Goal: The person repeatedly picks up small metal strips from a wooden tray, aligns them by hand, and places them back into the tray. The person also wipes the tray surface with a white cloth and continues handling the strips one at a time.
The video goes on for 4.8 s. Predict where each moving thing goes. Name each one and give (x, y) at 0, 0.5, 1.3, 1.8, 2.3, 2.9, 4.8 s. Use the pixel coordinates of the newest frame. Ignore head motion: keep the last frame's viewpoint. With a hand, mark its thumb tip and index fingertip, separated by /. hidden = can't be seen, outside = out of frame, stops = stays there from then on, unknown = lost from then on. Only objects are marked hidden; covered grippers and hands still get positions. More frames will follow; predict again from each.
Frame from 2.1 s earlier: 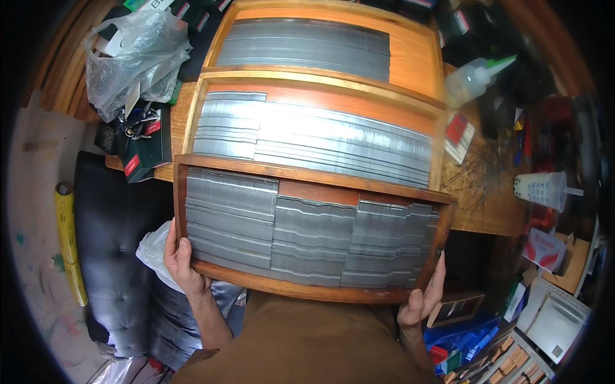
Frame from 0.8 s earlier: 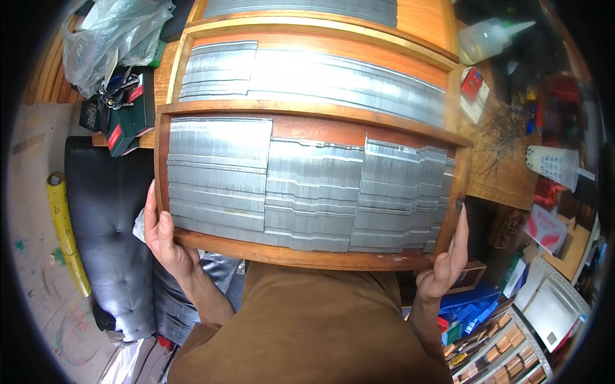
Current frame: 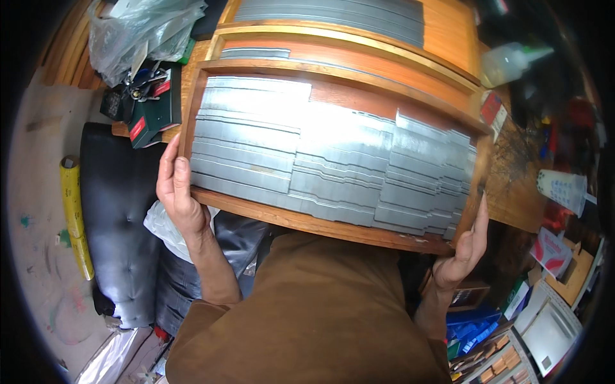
dark wooden tray of metal strips: (332, 156) (350, 132) (346, 111) stops
small bunch of thin metal strips: hidden hidden hidden hidden (465, 163) (464, 163) (446, 136)
left hand: (177, 158)/(179, 134) (154, 134)/(179, 109) (145, 122)/(176, 98) (336, 200)/(344, 176) (442, 231)/(459, 206) (441, 231)/(461, 210) (440, 135)/(441, 128)
right hand: (470, 233)/(481, 189) (500, 219)/(485, 165) (489, 212)/(486, 152) (504, 149)/(500, 130) (486, 120)/(472, 108) (470, 117)/(476, 119) (499, 124)/(496, 106)

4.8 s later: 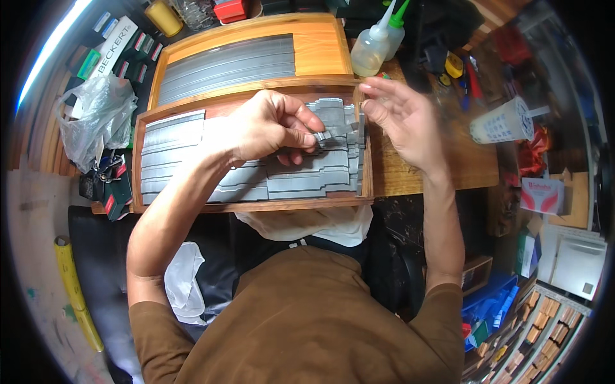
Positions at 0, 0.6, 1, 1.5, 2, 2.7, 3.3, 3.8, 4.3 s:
small bunch of thin metal strips: (323, 138) (294, 220) (327, 244) (319, 251) (188, 235) (148, 194) (151, 195) (148, 194) (153, 191)
left hand: (314, 140)/(318, 134) (281, 245)/(280, 222) (317, 257)/(319, 241) (319, 265)/(322, 249) (219, 236)/(205, 223) (167, 193)/(158, 178) (171, 193)/(160, 178) (172, 192)/(162, 176) (176, 189)/(167, 177)
right hand: (368, 102)/(367, 88) (371, 208)/(374, 192) (343, 232)/(343, 221) (326, 241)/(326, 229) (312, 218)/(338, 148) (260, 224)/(283, 157) (266, 182)/(277, 151) (278, 162)/(276, 155) (264, 117)/(263, 113)

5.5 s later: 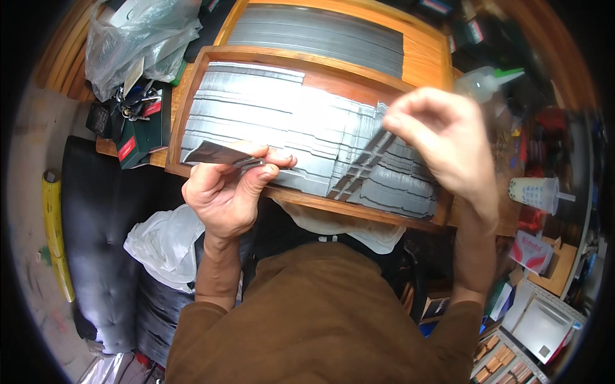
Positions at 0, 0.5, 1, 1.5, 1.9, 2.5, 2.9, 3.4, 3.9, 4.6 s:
small bunch of thin metal strips: (229, 157) (228, 157) (227, 155) (229, 153) (229, 151) (230, 150) (230, 150) (224, 216) (239, 193) (255, 192)
thin notched metal strips: (363, 164) (358, 156) (355, 158) (360, 156) (355, 155) stops
left hand: (270, 168)/(261, 144) (269, 167)/(260, 143) (268, 167)/(259, 143) (267, 165)/(260, 141) (267, 165)/(258, 141) (266, 164)/(259, 140) (266, 164)/(260, 140) (259, 219)/(250, 199) (265, 208)/(262, 193) (279, 207)/(281, 195)
right hand: (389, 118)/(388, 117) (374, 140)/(379, 128) (364, 165)/(362, 159) (381, 156)/(372, 148) (375, 150)/(366, 145) (373, 149)/(370, 150) (380, 154)/(372, 150) (385, 233)/(397, 219) (396, 220)/(432, 199) (402, 213)/(447, 180)

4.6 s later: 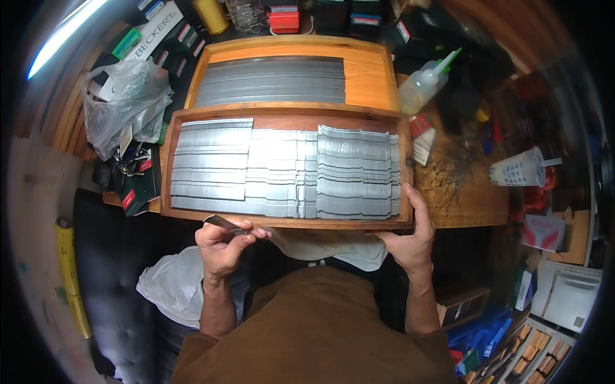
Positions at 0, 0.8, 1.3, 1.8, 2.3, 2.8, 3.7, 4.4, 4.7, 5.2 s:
small bunch of thin metal strips: (229, 226) (336, 263) (328, 259) (333, 281) (334, 282) (335, 265) (350, 271) (352, 257) (350, 267) (350, 244)
left hand: (251, 236)/(250, 226) (342, 268)/(344, 267) (335, 248)/(336, 242) (342, 269)/(347, 251) (342, 268)/(346, 262) (342, 266)/(345, 261) (359, 266)/(361, 265) (355, 261)/(357, 259) (357, 269)/(359, 267) (349, 231)/(351, 226)
right hand: (373, 226)/(407, 184) (330, 308)/(330, 297) (320, 303)/(319, 293) (442, 261)/(397, 245) (394, 255)/(375, 239) (346, 237)/(342, 239) (358, 252)/(358, 249) (370, 246)/(359, 242) (360, 241)/(357, 243) (366, 247)/(355, 246)

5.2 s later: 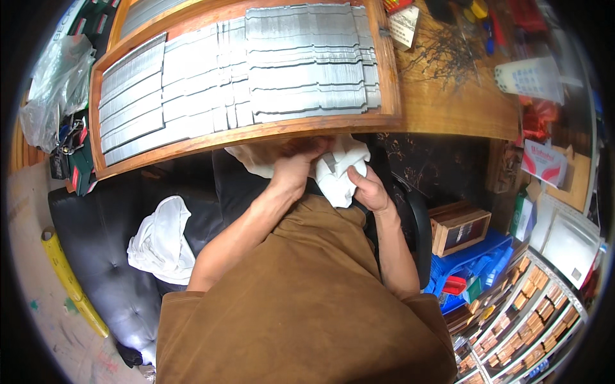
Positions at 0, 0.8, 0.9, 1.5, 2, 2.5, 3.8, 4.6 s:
small bunch of thin metal strips: (328, 159) (323, 159) (320, 158) (272, 161) (232, 165) hidden (149, 227) hidden
white wiping cloth: (312, 165) (296, 164) (294, 162) (294, 165) (311, 167) (324, 160) (235, 156) (222, 157)
left hand: (324, 144)/(325, 138) (324, 150)/(325, 149) (323, 150)/(324, 150) (318, 152)/(317, 156) (242, 141)/(242, 133) (235, 156)/(242, 142) (142, 231)/(139, 223) (99, 203)/(98, 198)
right hand: (348, 161)/(335, 162) (334, 158)/(328, 166) (326, 159)/(324, 166) (324, 171)/(325, 175) (355, 154)/(347, 140) (402, 142)/(390, 133) (435, 131)/(433, 118) (442, 115)/(431, 100)

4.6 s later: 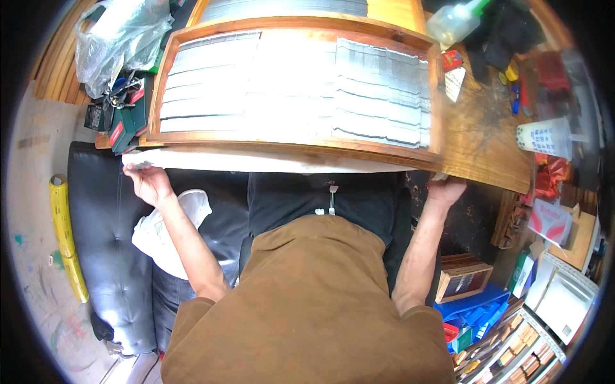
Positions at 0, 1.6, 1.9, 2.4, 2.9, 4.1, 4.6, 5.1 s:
small bunch of thin metal strips: hidden (197, 250) (338, 197) (377, 181) (373, 193) (351, 200) (323, 195) (312, 199)
white wiping cloth: (279, 160) (316, 200) (329, 197) (324, 190) (310, 196) (315, 181) stops
left hand: (128, 169)/(128, 164) (189, 237)/(191, 236) (335, 175)/(338, 171) (380, 188)/(379, 191) (372, 185)/(375, 186) (362, 186)/(360, 190) (325, 205)/(333, 197) (315, 205)/(325, 195)
right hand: (466, 165)/(459, 151) (378, 166)/(385, 157) (398, 204)/(409, 209) (390, 210)/(389, 205) (379, 211)/(375, 199) (339, 254)/(342, 238) (324, 201)/(325, 192) (314, 204)/(315, 196)

